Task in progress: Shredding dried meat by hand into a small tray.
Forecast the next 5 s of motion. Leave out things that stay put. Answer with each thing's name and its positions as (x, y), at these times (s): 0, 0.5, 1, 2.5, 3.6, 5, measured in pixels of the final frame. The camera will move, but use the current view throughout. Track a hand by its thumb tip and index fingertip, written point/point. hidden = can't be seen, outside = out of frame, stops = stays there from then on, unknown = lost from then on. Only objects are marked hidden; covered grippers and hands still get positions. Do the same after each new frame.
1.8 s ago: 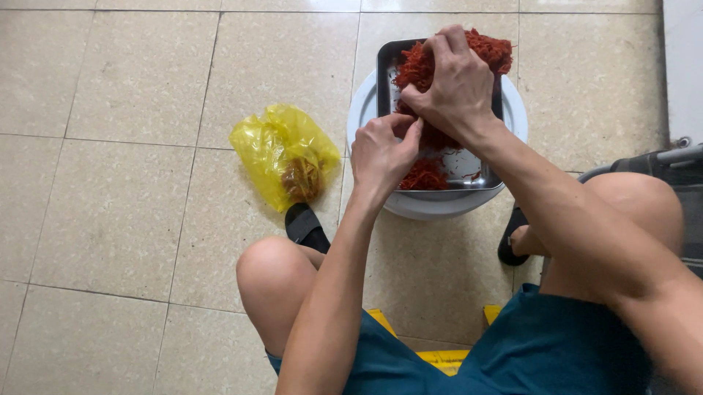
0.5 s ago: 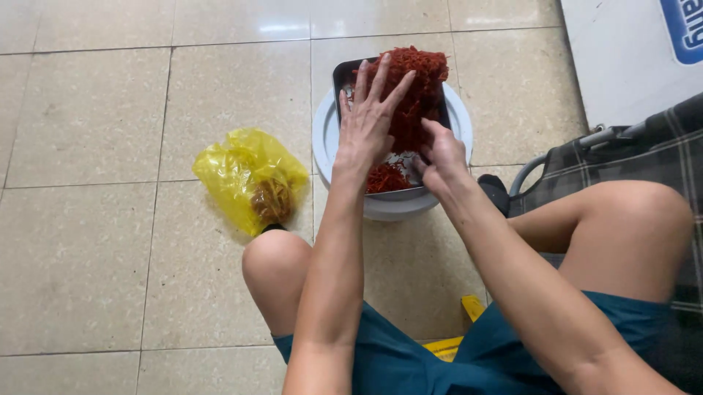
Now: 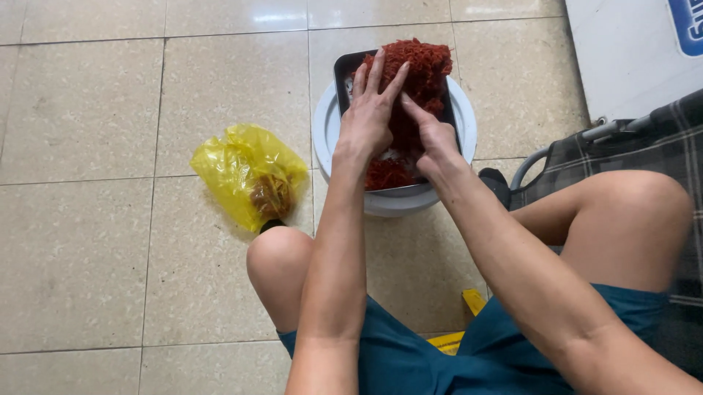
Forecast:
left hand: (362, 127)/(405, 63) (363, 123)/(403, 62) (372, 117)/(406, 70) (379, 116)/(402, 69) (373, 117)/(373, 107) (390, 140)/(388, 128)
right hand: (406, 97)/(402, 105) (422, 107)/(424, 106) (416, 131)/(428, 121) (384, 124)/(404, 125) (409, 160)/(434, 115) (425, 133)/(422, 116)

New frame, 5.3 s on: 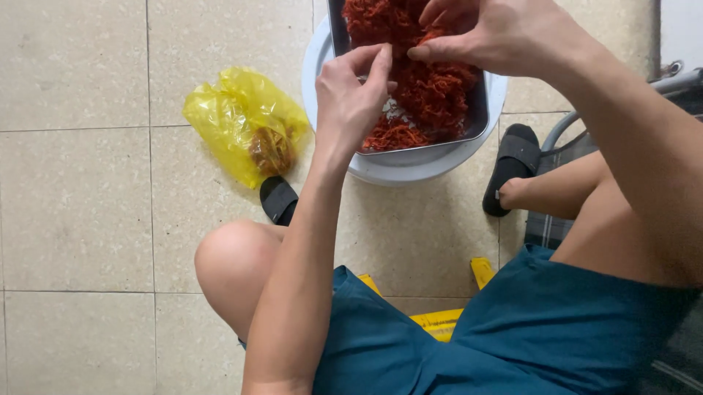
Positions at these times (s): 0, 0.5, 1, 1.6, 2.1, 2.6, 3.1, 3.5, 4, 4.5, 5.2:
small piece of red dried meat: (399, 55) (388, 67) (385, 76) (375, 80) (395, 73) (374, 68) (382, 69) (378, 64) (380, 68) (374, 64) (383, 69)
left hand: (388, 53)/(389, 49) (374, 64)/(383, 55) (370, 77)/(377, 66) (358, 75)/(365, 62) (384, 81)/(395, 78) (366, 67)/(379, 77) (375, 76)/(382, 85) (369, 74)/(381, 68) (375, 77)/(385, 72) (367, 74)/(379, 70) (374, 79)/(387, 78)
right hand: (419, 54)/(423, 25) (405, 75)/(393, 37) (397, 69)/(396, 62) (404, 67)/(405, 61) (405, 56)/(399, 48) (401, 85)/(402, 78) (403, 70)/(394, 55) (391, 74)/(384, 63) (397, 64)/(392, 63) (404, 55)/(403, 48) (408, 42)/(404, 41)

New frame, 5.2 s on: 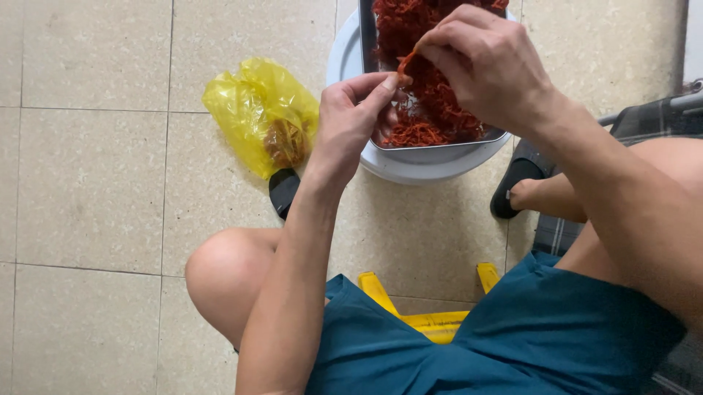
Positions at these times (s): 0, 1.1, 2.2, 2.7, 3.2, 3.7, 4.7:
small piece of red dried meat: (403, 72) (408, 66) (405, 64) (405, 64) (406, 60) (387, 61) (405, 61)
left hand: (394, 82)/(406, 82) (405, 82)/(409, 79) (405, 76)/(403, 69) (408, 80)/(407, 72) (410, 75)/(407, 68) (392, 72)/(390, 67) (400, 74)/(405, 66)
right hand: (430, 47)/(426, 46) (424, 73)/(418, 65) (426, 79)/(421, 70) (425, 66)/(420, 56) (427, 63)/(424, 58) (446, 32)/(444, 26) (429, 70)/(425, 58)

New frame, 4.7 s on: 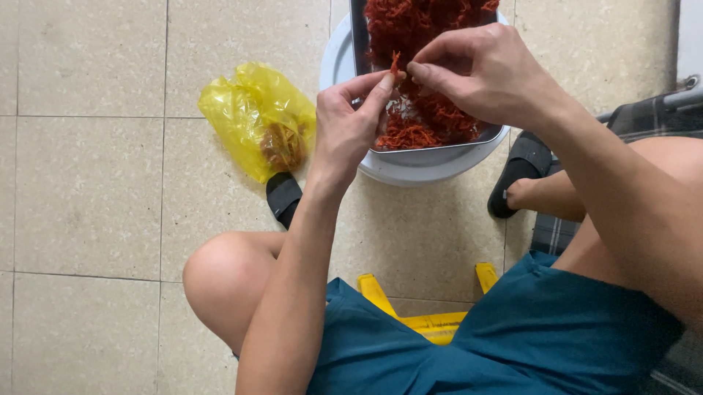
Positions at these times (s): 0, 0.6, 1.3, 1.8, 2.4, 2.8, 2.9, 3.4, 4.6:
small piece of red dried meat: (397, 70) (399, 69) (390, 71) (396, 67) (403, 67) (399, 70) (399, 71) (389, 74) (376, 74)
left hand: (391, 83)/(397, 74) (398, 84)/(400, 76) (391, 88)/(394, 76) (390, 82)/(394, 71) (400, 86)/(407, 81) (396, 86)/(398, 77) (395, 89)/(398, 78) (385, 82)/(383, 72) (373, 83)/(376, 75)
right hand: (420, 78)/(416, 66) (420, 85)/(408, 75) (425, 78)/(416, 67) (419, 84)/(415, 73) (416, 75)/(410, 66) (415, 84)/(409, 79) (414, 85)/(410, 79) (417, 83)/(424, 72) (416, 63)/(428, 54)

